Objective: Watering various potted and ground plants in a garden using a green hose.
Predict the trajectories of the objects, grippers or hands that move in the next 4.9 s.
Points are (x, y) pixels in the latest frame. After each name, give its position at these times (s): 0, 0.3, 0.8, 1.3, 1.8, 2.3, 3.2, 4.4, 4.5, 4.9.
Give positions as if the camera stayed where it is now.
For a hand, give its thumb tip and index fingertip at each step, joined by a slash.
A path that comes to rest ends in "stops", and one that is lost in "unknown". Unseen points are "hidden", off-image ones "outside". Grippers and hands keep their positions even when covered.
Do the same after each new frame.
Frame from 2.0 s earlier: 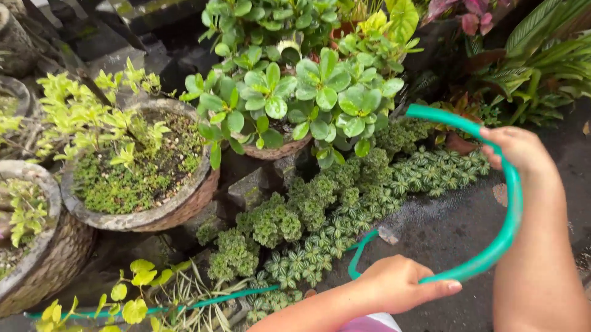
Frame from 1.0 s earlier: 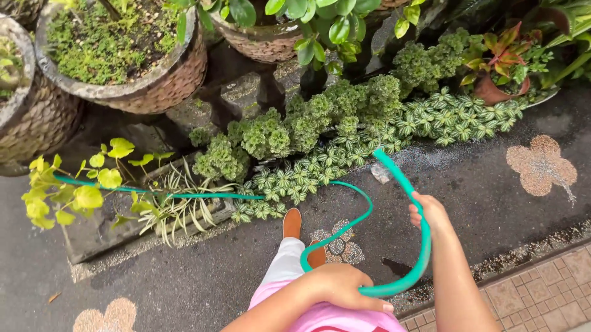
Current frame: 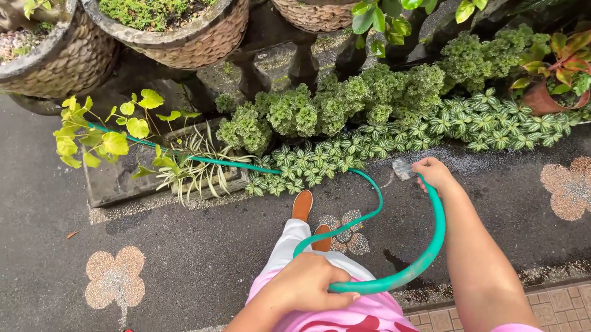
green garden hose: (432, 249) (441, 258) (447, 274) (446, 299) (397, 305) (328, 273) (308, 325) (291, 289) (297, 272) (306, 255)
left hand: (353, 297)/(327, 297) (354, 291)/(330, 290) (360, 288)/(342, 288) (360, 306)/(336, 300) (313, 317)/(286, 315) outside outside outside outside (216, 313)/(187, 317)
right hand: (415, 168)/(414, 168) (411, 171)/(415, 169) (415, 194)/(419, 190) (410, 208)/(415, 203) (329, 230)/(333, 224) (343, 209)/(346, 208) (296, 221)/(302, 225) (275, 171)/(281, 171) (298, 164)/(305, 168) (266, 155)/(273, 156)

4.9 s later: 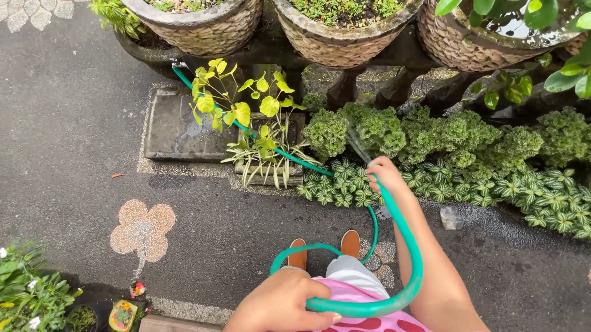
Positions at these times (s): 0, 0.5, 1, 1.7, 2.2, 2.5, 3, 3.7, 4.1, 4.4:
green garden hose: (414, 286) (465, 259) (444, 244) (479, 264) (500, 284) (503, 289) (489, 296) (381, 227) (377, 240) (384, 252)
left hand: (333, 316)/(303, 310) (387, 296)/(357, 294) (383, 302)/(353, 300) (418, 300)/(382, 293) (438, 302)/(404, 291) (446, 300)/(412, 287) (433, 303)/(399, 292) (370, 242)/(345, 249) (362, 256)/(348, 257) (370, 268)/(347, 269)
right hand: (365, 170)/(377, 174) (423, 174)/(434, 180) (380, 141)/(383, 140) (419, 181)/(427, 179) (425, 195)/(438, 203) (436, 201)/(444, 205) (403, 204)/(407, 199) (376, 187)/(382, 186) (381, 192)/(387, 192) (378, 200)/(385, 197)

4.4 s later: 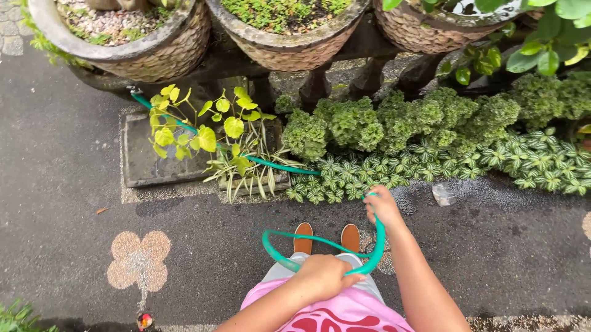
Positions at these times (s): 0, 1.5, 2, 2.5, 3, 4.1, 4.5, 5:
green garden hose: (377, 255) (500, 259) (520, 258) (520, 263) (487, 233) (461, 233) (402, 212) (338, 223)
left hand: (364, 278)/(342, 280) (512, 283)/(470, 284) (538, 277)/(490, 279) (543, 285)/(488, 280) (503, 258)/(461, 267) (490, 258)/(449, 269) (402, 233)/(372, 247) (332, 240)/(304, 254)
right hand: (364, 200)/(371, 196) (467, 196)/(472, 189) (486, 205)/(494, 201) (470, 205)/(475, 201) (436, 177)/(439, 170) (393, 193)/(390, 188) (387, 162)/(388, 162) (316, 181)/(323, 184)

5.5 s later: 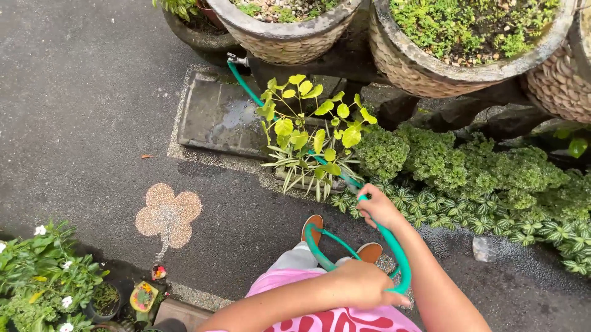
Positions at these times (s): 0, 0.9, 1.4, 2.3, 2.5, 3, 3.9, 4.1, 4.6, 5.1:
green garden hose: (404, 266) (422, 261) (414, 261) (405, 280) (413, 276) (431, 292) outside (487, 329) (518, 304) (517, 164)
left hand: (410, 302)/(377, 299) (427, 312)/(388, 303) (424, 315)/(382, 303) outside/(377, 311) (419, 327)/(376, 306) outside/(388, 312) outside outside outside (511, 202)/(466, 227)
right hand: (358, 206)/(360, 200) (373, 179)/(373, 169) (358, 184)/(353, 176) (342, 196)/(337, 185) (357, 182)/(354, 169) (433, 229)/(434, 222) (413, 255)/(417, 249) (497, 269)/(503, 272) (478, 196)/(478, 188) (483, 72)/(482, 64)

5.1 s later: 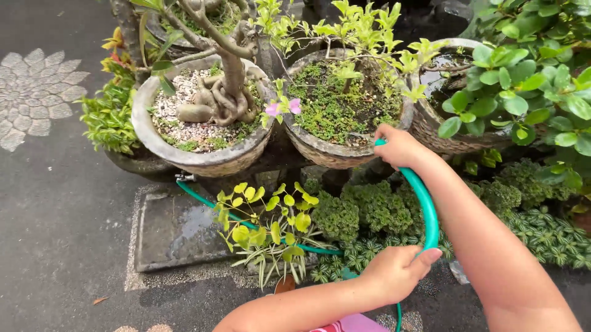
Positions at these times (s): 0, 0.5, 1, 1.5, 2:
green garden hose: (429, 212) (406, 221) (403, 224) (394, 225) (415, 215)
left hand: (436, 246)/(419, 277) (404, 254)/(379, 278) (400, 266)/(372, 286) (393, 269)/(365, 287) (407, 268)/(377, 284)
right hand: (379, 150)/(376, 145) (369, 163)/(366, 153) (377, 158)/(380, 144) (374, 151)/(378, 135) (400, 130)/(406, 104)

